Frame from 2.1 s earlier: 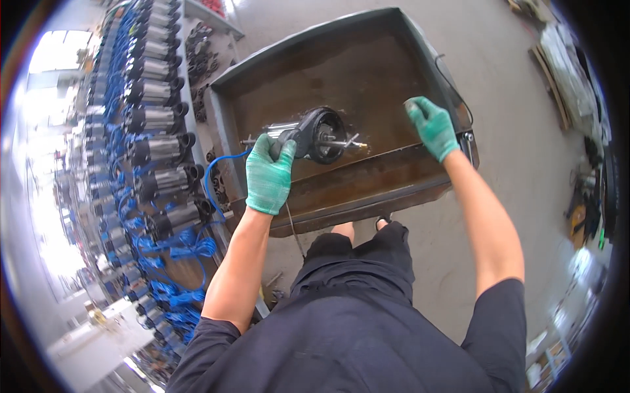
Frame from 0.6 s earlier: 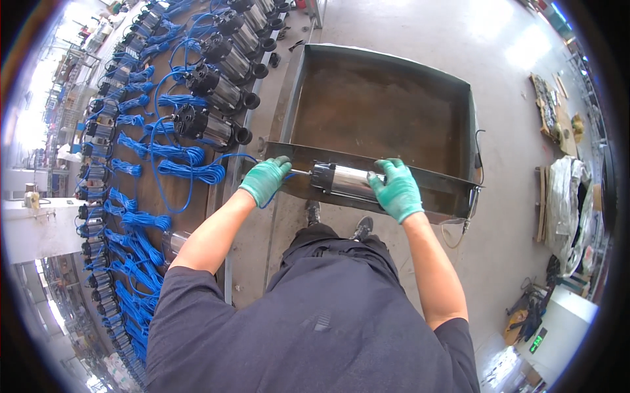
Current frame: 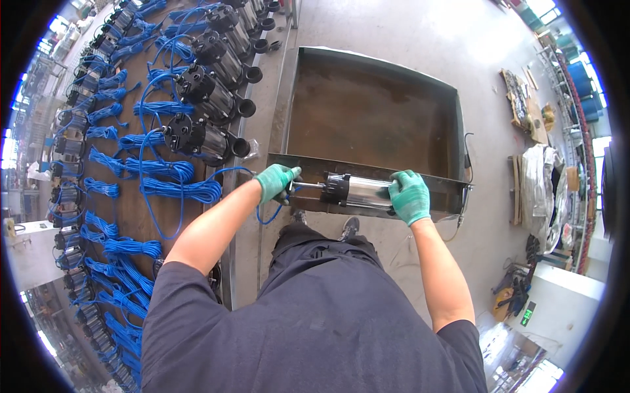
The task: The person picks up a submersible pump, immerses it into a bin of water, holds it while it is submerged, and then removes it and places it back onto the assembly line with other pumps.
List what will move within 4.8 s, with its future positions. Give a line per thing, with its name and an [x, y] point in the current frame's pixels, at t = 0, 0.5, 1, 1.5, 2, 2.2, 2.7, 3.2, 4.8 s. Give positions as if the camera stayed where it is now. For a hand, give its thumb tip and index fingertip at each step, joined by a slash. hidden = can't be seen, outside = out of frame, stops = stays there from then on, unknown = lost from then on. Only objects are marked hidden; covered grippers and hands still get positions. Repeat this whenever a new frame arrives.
metal T-handle test fitting: [305, 185] [304, 185] [305, 185] [305, 185] [305, 186] [304, 185] [281, 177] [280, 159] [280, 159]
left hand: [301, 169]/[300, 180] [298, 172]/[299, 181] [299, 182]/[300, 180] [297, 177]/[298, 179] [297, 179]/[299, 179] [295, 174]/[298, 174] [273, 163]/[274, 169] [311, 188]/[308, 168] [336, 203]/[322, 177]
right hand: [396, 182]/[396, 177] [396, 183]/[397, 179] [397, 183]/[396, 179] [396, 183]/[396, 179] [396, 183]/[396, 179] [396, 183]/[396, 180] [395, 183]/[395, 180] [423, 168]/[421, 166] [412, 191]/[406, 192]

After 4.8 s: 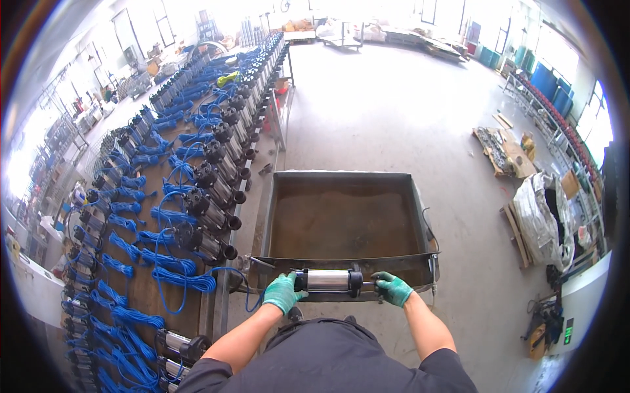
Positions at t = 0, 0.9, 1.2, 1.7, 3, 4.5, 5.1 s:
steel submersible pump with blue cable: [328, 281] [327, 280] [327, 282] [321, 283] [373, 274] [367, 274] [323, 278]
metal T-handle test fitting: [372, 283] [372, 281] [372, 283] [415, 275] [433, 266] hidden hidden
left hand: [307, 294]/[295, 275] [305, 293]/[293, 272] [304, 296]/[291, 272] [255, 296]/[249, 294] [340, 271]/[335, 272] [310, 264]/[313, 270] [219, 290]/[218, 275]
right hand: [379, 276]/[374, 279] [377, 275]/[372, 270] [377, 280]/[370, 274] [419, 283]/[420, 276] [394, 275]/[396, 274] [389, 280]/[389, 274] [349, 271]/[347, 259]

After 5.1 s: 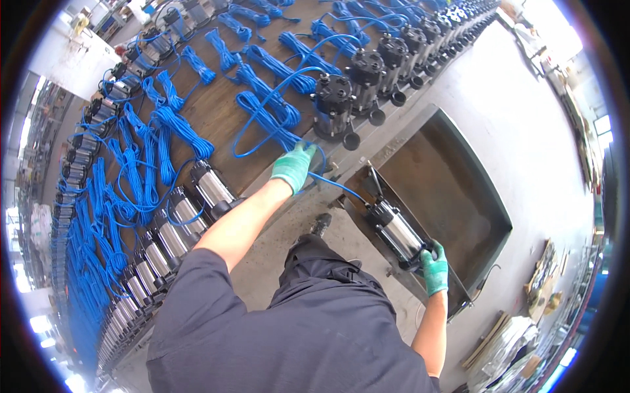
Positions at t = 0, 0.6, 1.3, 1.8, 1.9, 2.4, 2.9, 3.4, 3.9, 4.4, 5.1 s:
steel submersible pump with blue cable: [399, 234] [361, 218] [252, 162] [246, 159] stops
steel submersible pump with blue cable: [334, 108] [334, 108] [334, 108] [334, 105] [337, 102] [392, 197] [407, 250] [402, 245] [395, 236] stops
metal T-handle test fitting: hidden hidden hidden hidden hidden hidden hidden hidden [455, 309] [455, 304] [428, 278]
left hand: [302, 164]/[312, 148] [249, 138]/[258, 119] [213, 117]/[219, 101] [329, 86]/[330, 77] [328, 70]/[339, 74] [407, 161]/[397, 187] [384, 199]/[381, 209] [377, 220]/[372, 209] [381, 235]/[375, 209] unknown
right hand: [424, 252]/[430, 240] [386, 240]/[391, 230] [258, 177]/[269, 172] [376, 216]/[371, 218] [388, 229]/[382, 230] [387, 234]/[386, 222] [434, 275]/[440, 270] [433, 277]/[437, 273] [440, 315]/[450, 318] [445, 309]/[447, 304] [427, 279]/[427, 273]

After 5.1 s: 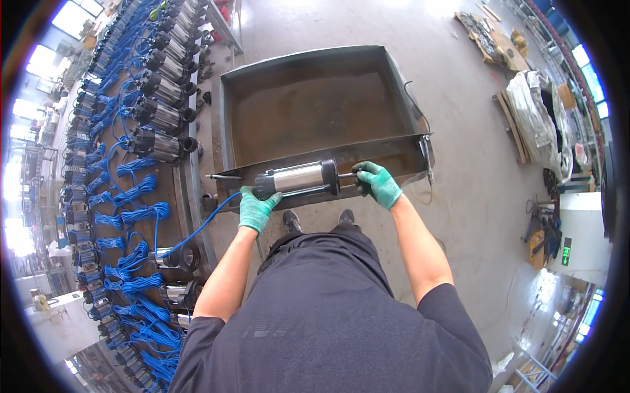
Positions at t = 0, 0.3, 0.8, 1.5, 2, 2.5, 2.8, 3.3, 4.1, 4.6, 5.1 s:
air gun with hose: [427, 155] [427, 155] [427, 155] [427, 155] [427, 155] [427, 155] [427, 155] [427, 155] [427, 155] [426, 142] [378, 182]
right hand: [359, 173]/[354, 170] [359, 170]/[354, 168] [352, 167]/[355, 163] [362, 162]/[355, 175] [362, 164]/[358, 163] [357, 166]/[360, 178] [361, 176]/[355, 163] [353, 165]/[352, 174] [383, 154]/[391, 148] [413, 136]/[426, 134] [375, 164]/[368, 167]

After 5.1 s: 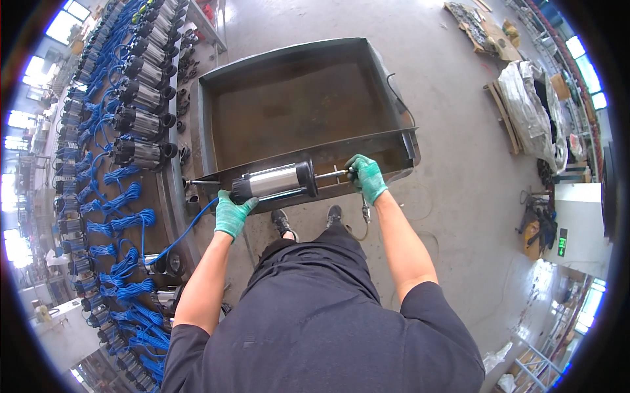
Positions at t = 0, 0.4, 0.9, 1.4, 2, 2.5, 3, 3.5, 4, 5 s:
steel submersible pump with blue cable: [274, 183] [275, 181] [275, 183] [275, 182] [287, 179] stops
metal T-handle test fitting: [202, 182] [202, 182] [202, 182] [202, 182] [202, 182] [213, 181] [206, 190] [222, 195] [229, 194] [226, 192]
air gun with hose: [358, 183] [355, 181] [357, 183] [417, 142] [402, 135] [410, 151] stops
left hand: [256, 199]/[235, 191] [256, 201]/[234, 191] [258, 201]/[235, 191] [258, 200]/[236, 192] [254, 193]/[238, 189] [210, 178]/[204, 174] [209, 190]/[210, 186] [220, 191]/[226, 193] [233, 200]/[233, 187] [230, 196]/[231, 182]
right hand: [356, 163]/[349, 167] [353, 162]/[345, 168] [354, 165]/[348, 167] [422, 142]/[422, 135] [396, 124]/[403, 117] [299, 153]/[302, 149] [303, 152]/[305, 149] unknown

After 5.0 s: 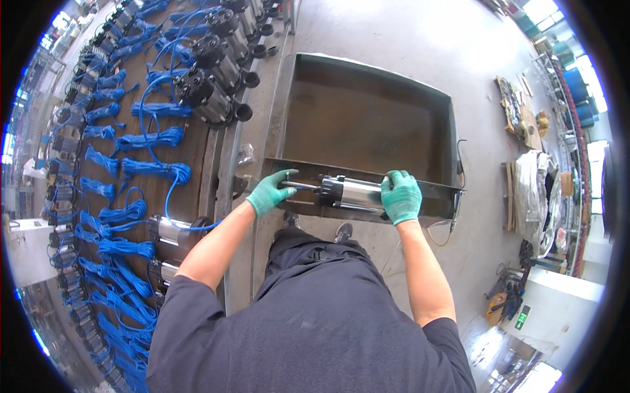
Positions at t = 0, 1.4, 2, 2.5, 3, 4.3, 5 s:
metal T-handle test fitting: [299, 186] [293, 188] [292, 186] [289, 185] [285, 184] [298, 185] [292, 188]
air gun with hose: [457, 204] [457, 204] [457, 204] [457, 204] [457, 204] [401, 222] [260, 196]
left hand: [293, 189]/[295, 175] [286, 173]/[284, 188] [286, 197]/[279, 194] [280, 185]/[277, 191] [284, 190]/[276, 188] [340, 191]/[334, 169] [252, 169]/[259, 180]
right hand: [387, 177]/[390, 176] [380, 179]/[383, 180] [378, 179]/[382, 180] [374, 178]/[378, 179] [376, 178]/[378, 179] [392, 216]/[390, 211] [375, 190]/[379, 180]

